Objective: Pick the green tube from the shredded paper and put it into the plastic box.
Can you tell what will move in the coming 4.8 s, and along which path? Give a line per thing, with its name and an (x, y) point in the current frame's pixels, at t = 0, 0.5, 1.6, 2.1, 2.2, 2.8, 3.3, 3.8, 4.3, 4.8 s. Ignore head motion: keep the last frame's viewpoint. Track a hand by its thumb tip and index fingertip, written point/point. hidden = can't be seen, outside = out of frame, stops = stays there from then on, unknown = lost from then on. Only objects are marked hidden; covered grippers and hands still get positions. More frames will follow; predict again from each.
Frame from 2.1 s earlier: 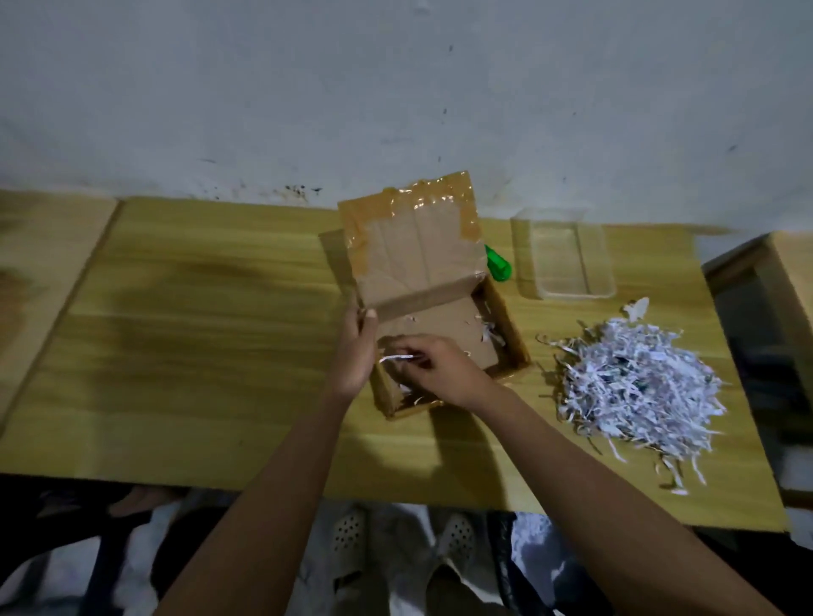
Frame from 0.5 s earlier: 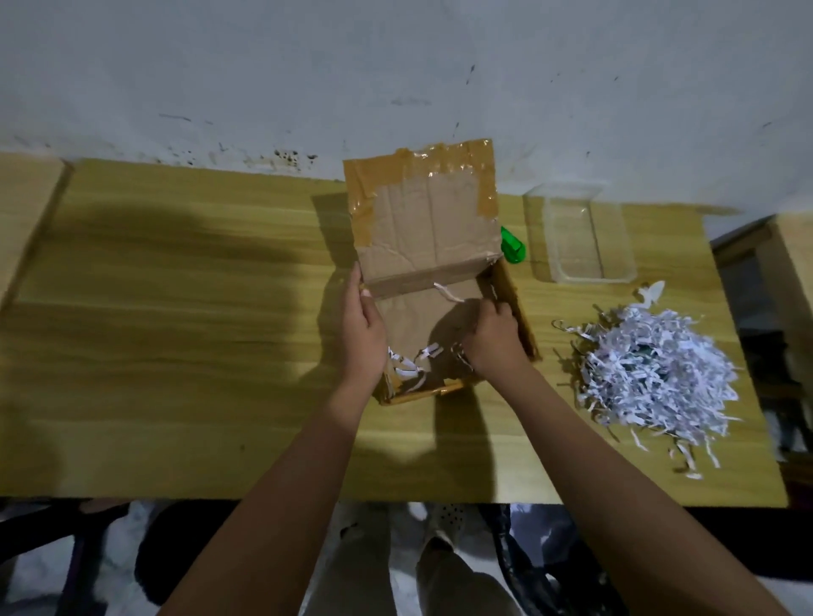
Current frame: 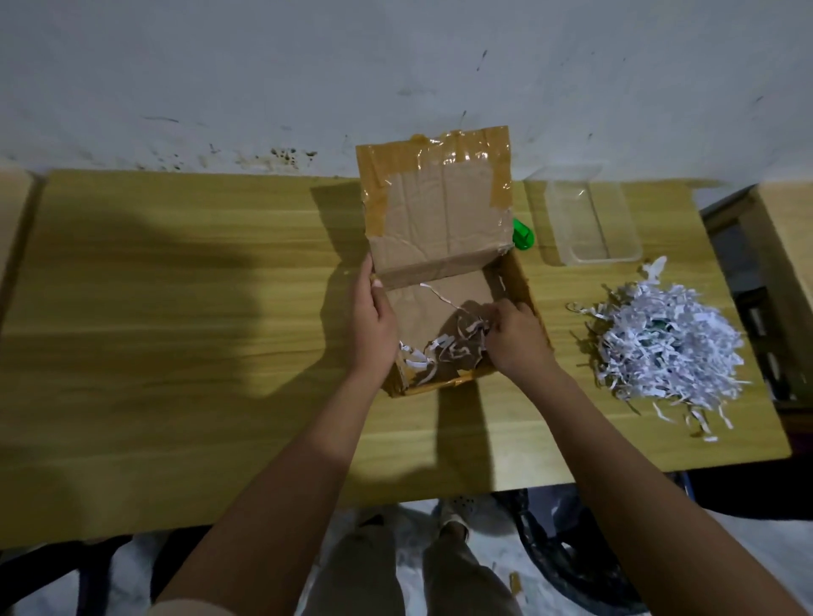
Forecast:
taped cardboard box: (447, 277) (448, 276) (448, 275) (450, 274) (450, 274) (451, 269) (453, 260) (455, 255) (453, 257) (439, 261)
small clump of paper shreds: (441, 348) (426, 347) (426, 347) (426, 347) (426, 347) (426, 347) (413, 331) (400, 341) (419, 334) (437, 327)
left hand: (376, 280)/(368, 253) (375, 279)/(369, 251) (377, 278)/(371, 250) (377, 279)/(369, 251) (376, 278)/(370, 251) (377, 273)/(370, 246) (384, 250)/(373, 229) (379, 251)/(374, 235) (378, 253)/(375, 237) (360, 266)/(359, 248)
right hand: (494, 327)/(491, 308) (476, 318)/(484, 286) (481, 303)/(490, 272) (489, 309)/(496, 279) (486, 308)/(493, 280) (482, 306)/(473, 292) (446, 351)/(426, 300) (413, 352)/(382, 309) (428, 351)/(400, 361) (443, 327)/(425, 322)

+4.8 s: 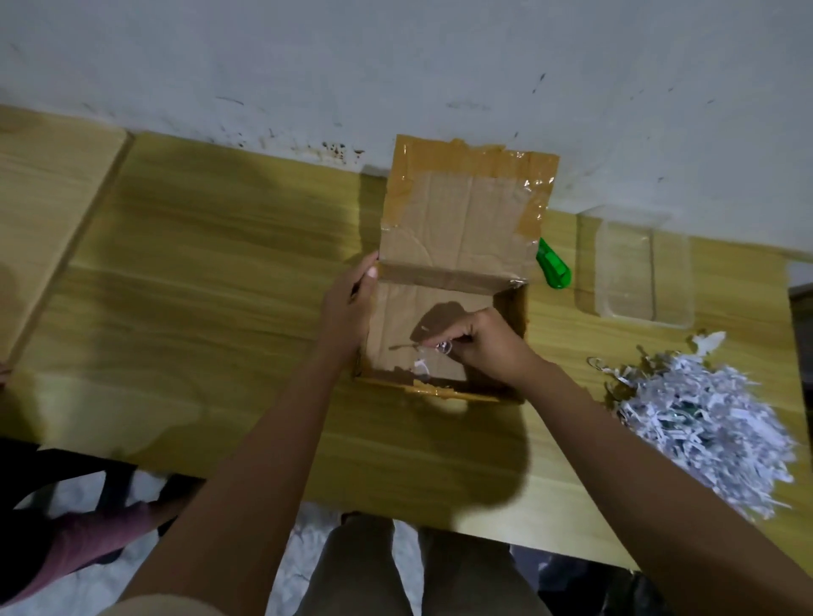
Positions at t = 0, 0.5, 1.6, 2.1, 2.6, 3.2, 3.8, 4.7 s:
taped cardboard box: (455, 282) (435, 284) (437, 280) (438, 280) (440, 280) (440, 279) (444, 281) (432, 287)
small clump of paper shreds: (441, 347) (419, 364) (419, 323) (406, 327) (377, 318) (386, 337) (428, 301) (623, 321)
left hand: (373, 270)/(379, 252) (353, 277)/(356, 259) (353, 273)/(357, 257) (352, 274)/(358, 256) (351, 275)/(357, 257) (349, 272)/(356, 256) (357, 277)/(362, 260) (441, 265)/(454, 242)
right hand: (443, 349)/(426, 340) (420, 366)/(403, 352) (417, 344)/(423, 292) (404, 348)/(413, 296) (367, 353)/(363, 305) (378, 344)/(369, 346) (430, 313)/(412, 298) (622, 337)/(622, 311)

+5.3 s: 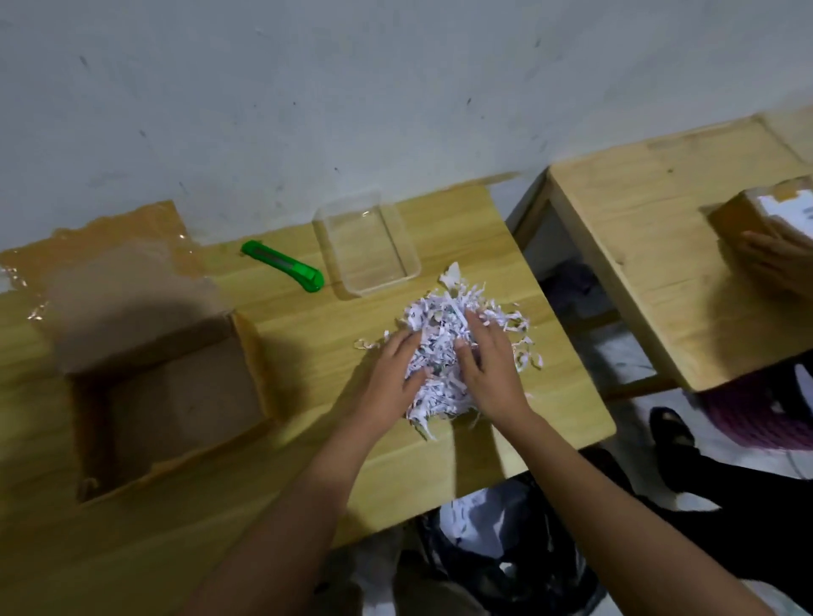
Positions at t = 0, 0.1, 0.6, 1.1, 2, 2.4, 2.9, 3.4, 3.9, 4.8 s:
large pile of shredded paper: (443, 349) (426, 358) (420, 365) (419, 375) (408, 378) (411, 367) (413, 364) stops
bundle of mint green tubes: hidden hidden hidden (412, 361) (409, 353) (446, 290) (450, 228) (456, 231) stops
mint green tubes with brown pack: hidden hidden (428, 324) (428, 324) (428, 324) (428, 324) (428, 324) (462, 335) (462, 341) (498, 261)
left hand: (429, 362)/(421, 323) (396, 363)/(391, 331) (411, 361)/(409, 324) (416, 365)/(410, 320) (410, 408)/(367, 340) (411, 391)/(363, 328) (408, 379)/(363, 324) stops
right hand: (457, 339)/(463, 309) (449, 338)/(446, 316) (434, 352)/(424, 325) (441, 342)/(435, 316) (399, 363)/(419, 338) (432, 296)/(454, 263) (444, 233)/(455, 217) (464, 340)/(469, 337) (461, 343)/(462, 330) (495, 259)/(506, 252)

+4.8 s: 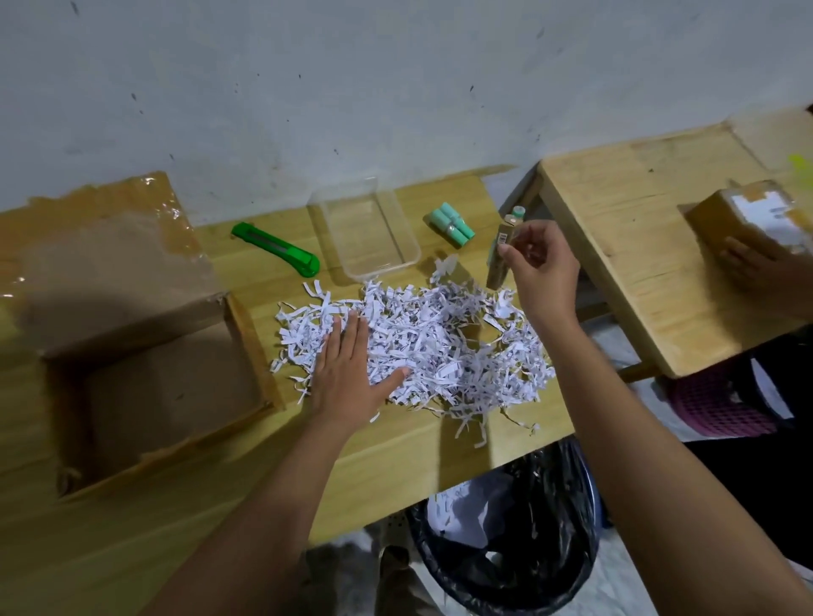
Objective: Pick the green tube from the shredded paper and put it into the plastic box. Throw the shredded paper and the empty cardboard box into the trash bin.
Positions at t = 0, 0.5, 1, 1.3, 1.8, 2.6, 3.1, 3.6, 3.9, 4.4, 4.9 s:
large pile of shredded paper: (417, 345) (416, 354) (409, 352) (410, 358) (424, 359) (441, 377) (557, 470) (490, 518) (461, 512) stops
mint green tubes with brown pack: (504, 246) (420, 207) (427, 232) (434, 237) stops
left hand: (408, 365)/(361, 311) (404, 357)/(359, 308) (368, 335)/(336, 306) (370, 342)/(324, 312) (358, 321)/(320, 302) (445, 337)/(452, 323) (623, 449)/(645, 448) (549, 499)/(547, 481) (563, 507)/(557, 486) (585, 437)/(562, 403) (352, 371)/(326, 344)
right hand: (502, 244)/(514, 236) (425, 217)/(425, 206) (437, 251)/(428, 242) (442, 313)/(429, 305) (489, 412)/(535, 318) (450, 389)/(459, 319) (599, 514)/(631, 451) (544, 546)/(570, 504) (564, 551)/(579, 517) (624, 476)/(636, 437) (429, 331)/(467, 288)

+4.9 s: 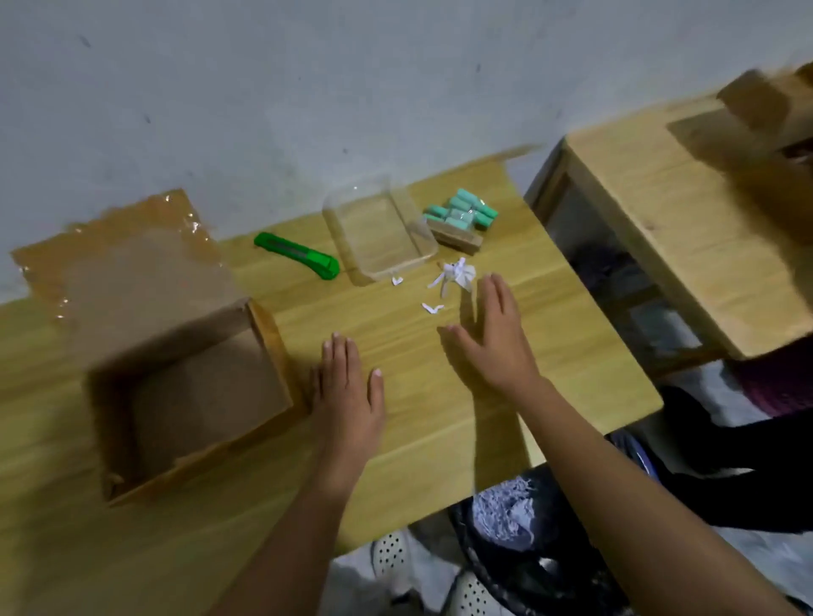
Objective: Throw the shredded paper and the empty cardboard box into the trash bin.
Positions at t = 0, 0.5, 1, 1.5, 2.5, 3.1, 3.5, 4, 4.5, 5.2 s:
taped cardboard box: (168, 349) (168, 349) (168, 349) (168, 349) (168, 349) (168, 349) (197, 343) (301, 315) (797, 566) (582, 532)
few white paper scraps: (453, 276) (407, 300) (383, 297) (425, 357) (599, 503) hidden hidden hidden hidden hidden
left hand: (376, 370)/(350, 345) (375, 368)/(347, 338) (374, 367)/(345, 335) (374, 370)/(348, 341) (460, 426)/(430, 390) (221, 384)/(183, 353) (61, 422)/(66, 418) (187, 388)/(180, 352) (656, 537)/(638, 486) (560, 494)/(546, 470)
right hand: (452, 323)/(490, 276) (403, 315)/(412, 284) (384, 306)/(380, 286) (427, 365)/(420, 358) (612, 509)/(605, 484) (580, 383)/(591, 352) (259, 346)/(279, 324) (383, 364)/(391, 337) outside (664, 554)/(659, 534)

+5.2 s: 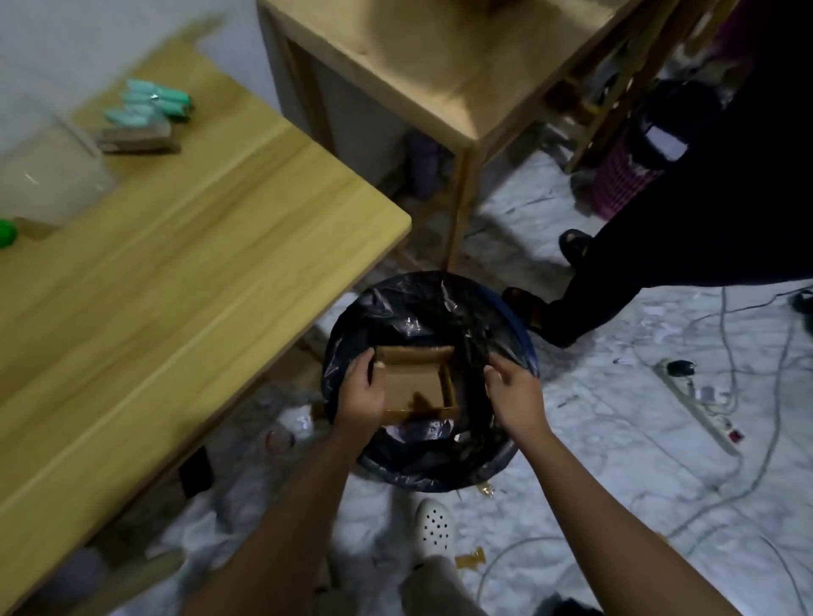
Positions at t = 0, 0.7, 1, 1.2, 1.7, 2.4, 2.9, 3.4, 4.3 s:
taped cardboard box: (414, 384) (307, 387) hidden hidden hidden hidden hidden hidden hidden
bundle of mint green tubes: (158, 99) (158, 99) (158, 99) (143, 100) (148, 115) (125, 70) (54, 133) (41, 146) (34, 138)
mint green tubes with brown pack: (135, 130) (135, 130) (135, 130) (122, 126) (127, 137) (100, 91) (41, 170) (32, 183) (30, 176)
left hand: (380, 359)/(372, 346) outside/(3, 113) outside outside outside outside outside outside outside
right hand: (488, 365)/(488, 351) (211, 75)/(228, 55) (105, 127)/(131, 63) (105, 139)/(122, 61) (100, 142)/(118, 108) (69, 93)/(81, 55) (47, 182)/(37, 142) (31, 195)/outside (9, 178)/(18, 122)

